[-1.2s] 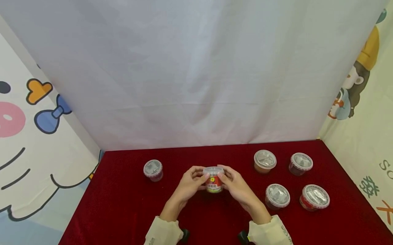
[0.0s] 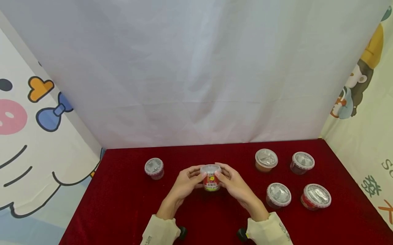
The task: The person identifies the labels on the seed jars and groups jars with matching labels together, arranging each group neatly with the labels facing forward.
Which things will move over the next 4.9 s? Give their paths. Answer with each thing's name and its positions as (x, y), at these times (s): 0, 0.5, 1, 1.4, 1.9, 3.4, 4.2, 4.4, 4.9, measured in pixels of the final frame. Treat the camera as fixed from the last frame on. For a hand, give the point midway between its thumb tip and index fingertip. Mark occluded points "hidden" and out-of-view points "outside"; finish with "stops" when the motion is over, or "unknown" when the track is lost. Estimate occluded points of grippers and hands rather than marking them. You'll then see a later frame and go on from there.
small seed jar with red label: (211, 178) (204, 172) (198, 169) (195, 167) stops
left hand: (203, 166) (197, 163) (190, 162) (188, 160) (187, 161) (196, 160) (217, 170) (220, 172) (232, 177)
right hand: (212, 165) (206, 161) (199, 159) (197, 159) (196, 159) (209, 158) (225, 160) (230, 161) (241, 163)

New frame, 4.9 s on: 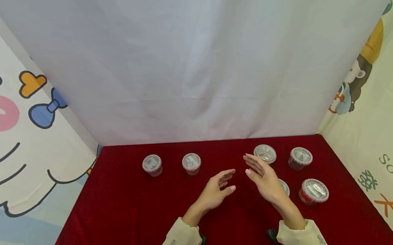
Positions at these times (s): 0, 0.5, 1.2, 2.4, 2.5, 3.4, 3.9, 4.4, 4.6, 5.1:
dark seed jar with yellow label: (283, 188) (283, 188) (283, 188) (280, 189) (280, 189) (267, 190) (256, 188) (243, 186) (239, 186) (232, 181)
left hand: (231, 174) (239, 179) (249, 183) (262, 184) (263, 185) (251, 181) (244, 178) (232, 176) (228, 175) (220, 171)
right hand: (240, 159) (253, 164) (269, 170) (271, 184) (271, 184) (261, 180) (252, 177) (240, 176) (236, 175) (229, 171)

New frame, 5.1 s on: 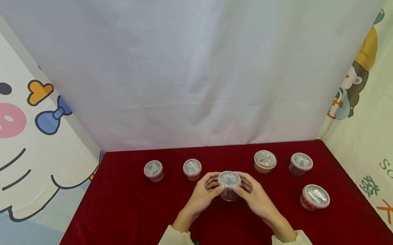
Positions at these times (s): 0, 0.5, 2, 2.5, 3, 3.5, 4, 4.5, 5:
dark seed jar with yellow label: (229, 185) (225, 184) (220, 189) (217, 191) (214, 193) (212, 194) (213, 196) (212, 197) (212, 199)
left hand: (220, 176) (216, 174) (212, 177) (209, 179) (207, 181) (205, 181) (206, 184) (206, 185) (204, 186)
right hand: (229, 175) (225, 173) (220, 175) (216, 177) (213, 179) (212, 180) (212, 182) stops

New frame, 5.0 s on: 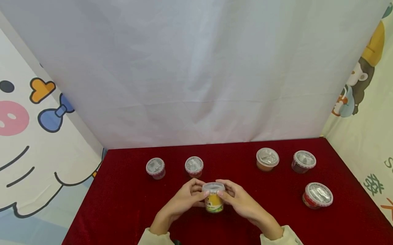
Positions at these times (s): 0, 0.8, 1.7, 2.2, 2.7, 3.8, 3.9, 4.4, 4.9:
dark seed jar with yellow label: (214, 197) (214, 196) (214, 197) (214, 196) (215, 194) (198, 202) (195, 203) (192, 209) (192, 211)
left hand: (205, 184) (206, 183) (207, 184) (207, 184) (207, 182) (193, 191) (191, 193) (187, 203) (188, 205)
right hand: (213, 182) (213, 181) (212, 182) (214, 181) (215, 179) (198, 192) (196, 194) (191, 203) (192, 205)

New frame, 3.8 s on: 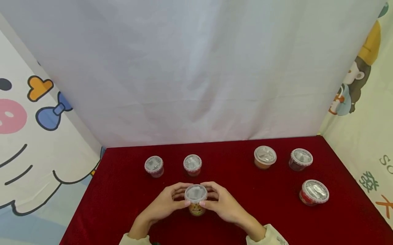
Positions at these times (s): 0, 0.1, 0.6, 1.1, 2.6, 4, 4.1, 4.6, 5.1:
dark seed jar with yellow label: (196, 199) (194, 201) (190, 207) stops
left hand: (191, 189) (189, 191) (186, 201) (186, 203) (222, 177) (240, 168) (241, 167) (245, 162) (247, 159)
right hand: (197, 189) (195, 192) (190, 201) (190, 203) (233, 172) (262, 161) (263, 160) (264, 159) (265, 158)

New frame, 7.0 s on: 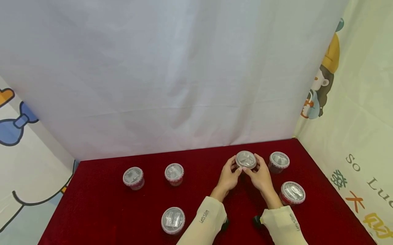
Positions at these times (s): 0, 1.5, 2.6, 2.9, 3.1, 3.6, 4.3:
wide jar of tan seeds: (246, 161) (239, 170) (237, 172) (235, 174) (234, 174) (232, 175) (231, 177)
left hand: (234, 159) (229, 161) (227, 164) (225, 164) (224, 164) stops
right hand: (245, 159) (239, 161) (237, 162) (236, 162) (235, 163) (233, 164) (231, 163)

